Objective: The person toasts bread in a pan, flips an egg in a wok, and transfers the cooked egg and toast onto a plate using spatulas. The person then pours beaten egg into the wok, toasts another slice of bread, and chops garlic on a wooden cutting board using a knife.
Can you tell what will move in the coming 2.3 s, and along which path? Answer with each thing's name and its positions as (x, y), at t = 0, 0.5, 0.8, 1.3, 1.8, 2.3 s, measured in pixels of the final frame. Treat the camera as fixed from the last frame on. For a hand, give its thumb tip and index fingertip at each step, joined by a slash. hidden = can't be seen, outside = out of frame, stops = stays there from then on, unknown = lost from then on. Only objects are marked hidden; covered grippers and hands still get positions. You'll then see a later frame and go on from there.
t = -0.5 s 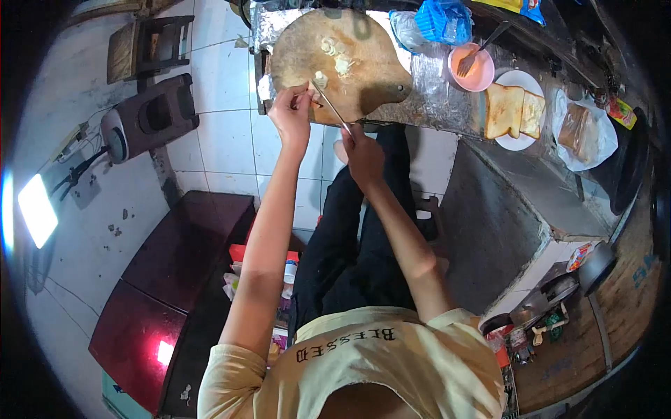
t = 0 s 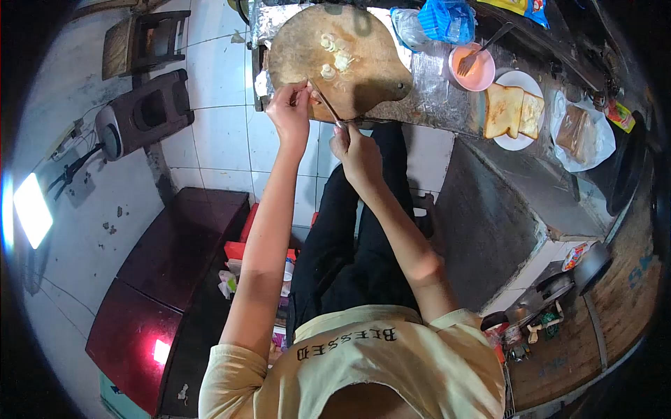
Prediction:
kitchen knife: (330, 109) (325, 102) (325, 97) (340, 107) (370, 101) (386, 87)
left hand: (308, 89)/(304, 85) (306, 88)/(302, 85) (308, 87)/(304, 84) (308, 88)/(303, 84) (299, 96)/(283, 102) (300, 89)/(287, 98)
right hand: (337, 130)/(346, 131) (332, 123)/(347, 126) (333, 113)/(347, 117) (353, 128)/(363, 132) (372, 114)/(383, 113) (391, 98)/(399, 87)

